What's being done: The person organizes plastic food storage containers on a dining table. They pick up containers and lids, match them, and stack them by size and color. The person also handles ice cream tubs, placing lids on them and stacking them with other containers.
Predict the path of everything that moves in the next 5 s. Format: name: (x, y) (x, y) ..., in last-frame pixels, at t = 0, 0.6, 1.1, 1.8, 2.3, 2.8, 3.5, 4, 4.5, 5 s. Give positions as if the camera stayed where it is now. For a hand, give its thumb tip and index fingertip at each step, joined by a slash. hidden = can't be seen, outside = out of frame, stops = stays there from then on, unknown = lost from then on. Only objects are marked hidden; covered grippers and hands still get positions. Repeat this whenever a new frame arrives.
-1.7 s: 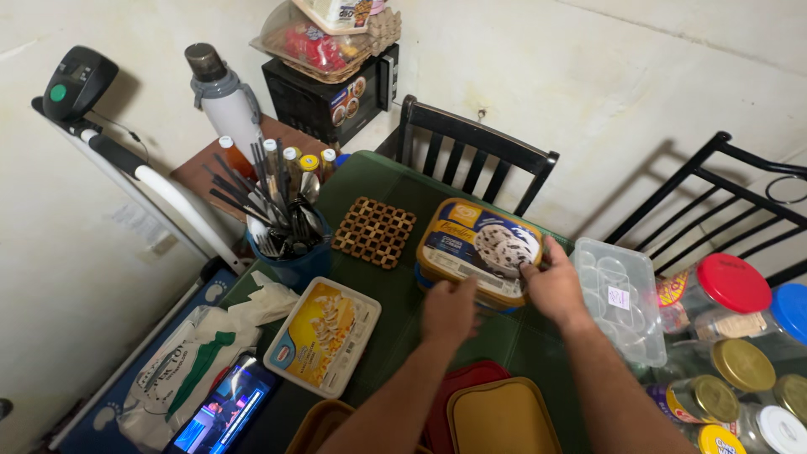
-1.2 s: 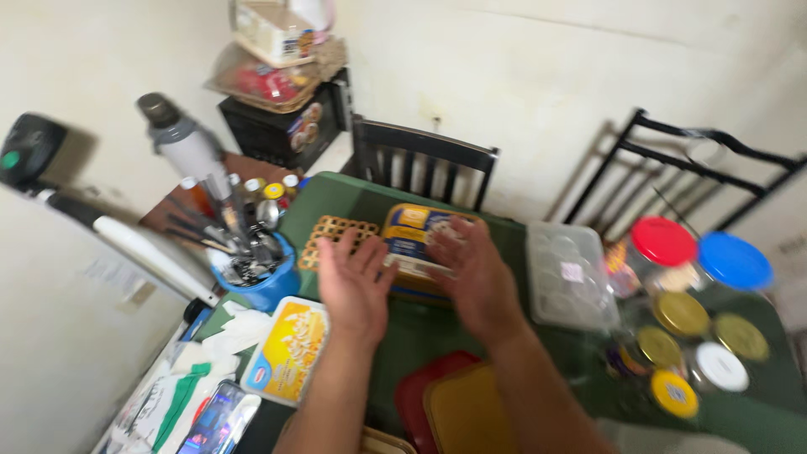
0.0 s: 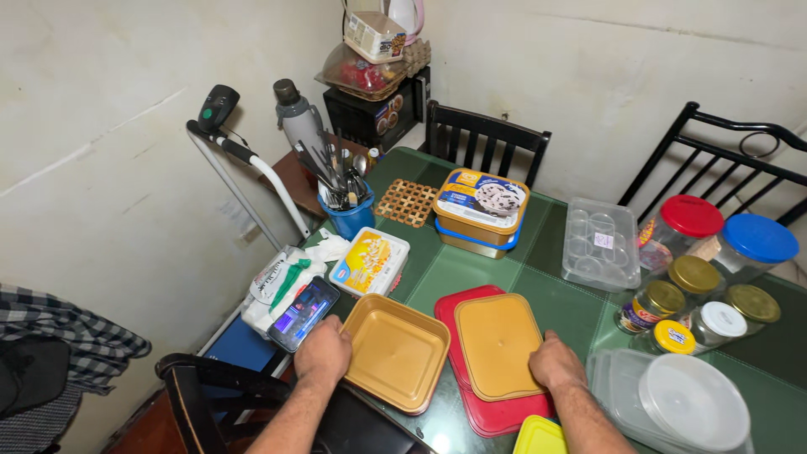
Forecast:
gold plastic ice cream tub: (393, 351) (401, 332) (466, 286) (474, 289) (445, 317) (457, 316) (477, 302) (464, 283) (498, 274) (538, 297)
gold ice cream lid with party pack label: (501, 344) (516, 306) (524, 253) (573, 246) (527, 357) (529, 373) (491, 281) (476, 264) (513, 263) (555, 290)
left hand: (348, 330)/(339, 329) (361, 303)/(349, 302) (407, 273)/(404, 282) (407, 269)/(423, 255) (422, 293)/(440, 295) (440, 302)/(454, 298) (404, 267)/(423, 267) (387, 260)/(402, 251) (424, 251)/(436, 238) (481, 274)/(493, 263)
right hand: (535, 353)/(549, 337) (551, 318)/(546, 316) (547, 328)/(551, 312) (656, 294)/(643, 276) (562, 314)/(544, 294) (535, 311)/(525, 275) (576, 187)/(525, 166) (606, 225)/(558, 207) (603, 278)/(621, 246) (636, 321)/(644, 293)

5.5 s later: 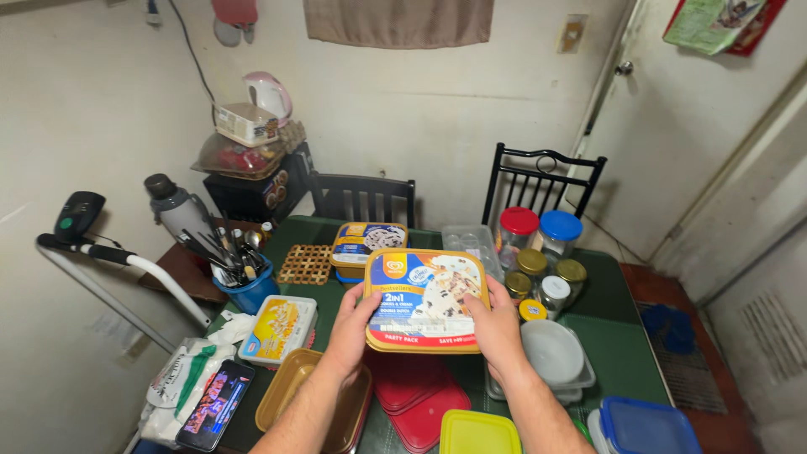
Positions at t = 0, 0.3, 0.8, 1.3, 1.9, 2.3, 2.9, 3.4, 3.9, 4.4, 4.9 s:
gold plastic ice cream tub: (425, 308) (418, 311) (415, 311) (411, 332) (408, 329) (403, 316) (402, 309) (402, 304) (391, 290) (394, 318) (402, 300)
gold ice cream lid with party pack label: (426, 300) (419, 305) (416, 325) (411, 347) (410, 333) (401, 347) (404, 338) (401, 333) (393, 308) (393, 314) (400, 295)
left hand: (372, 294)/(374, 283) (367, 307)/(363, 286) (369, 297)/(359, 262) (381, 315)/(366, 269) (363, 293)/(356, 271) (406, 336)/(394, 267) (375, 339)/(375, 270) (376, 330)/(368, 262) (340, 289)/(339, 255) (338, 305)/(344, 303) (368, 312)/(371, 313)
right hand: (467, 297)/(476, 276) (465, 289)/(463, 280) (455, 297)/(463, 265) (441, 307)/(442, 286) (439, 302)/(435, 277) (409, 339)/(414, 270) (415, 339)/(423, 254) (422, 337)/(423, 264) (436, 311)/(439, 263) (440, 322)/(437, 315) (428, 313)/(433, 299)

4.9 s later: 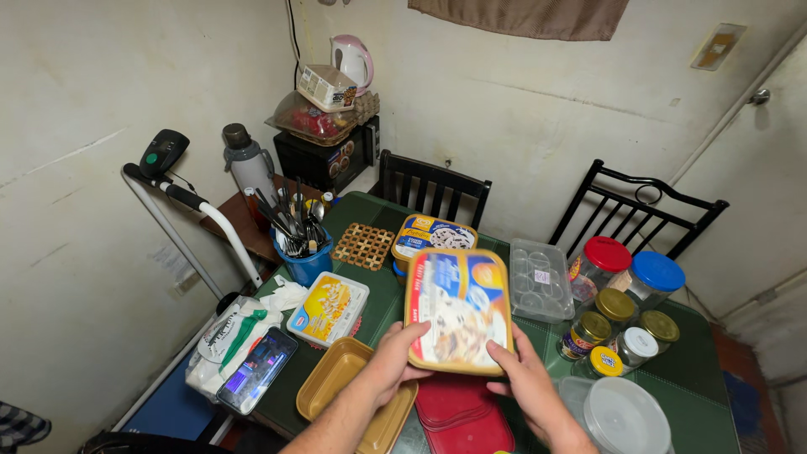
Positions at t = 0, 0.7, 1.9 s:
gold plastic ice cream tub: (458, 315) (432, 229) (435, 240)
gold ice cream lid with party pack label: (458, 310) (434, 215) (435, 225)
gold plastic ice cream tub: (351, 395) (362, 362) (367, 371)
left hand: (426, 326)/(425, 324) (339, 353)/(326, 335) (314, 359)/(302, 365)
right hand: (493, 343)/(496, 325) (458, 218)/(465, 228) (484, 344)/(488, 346)

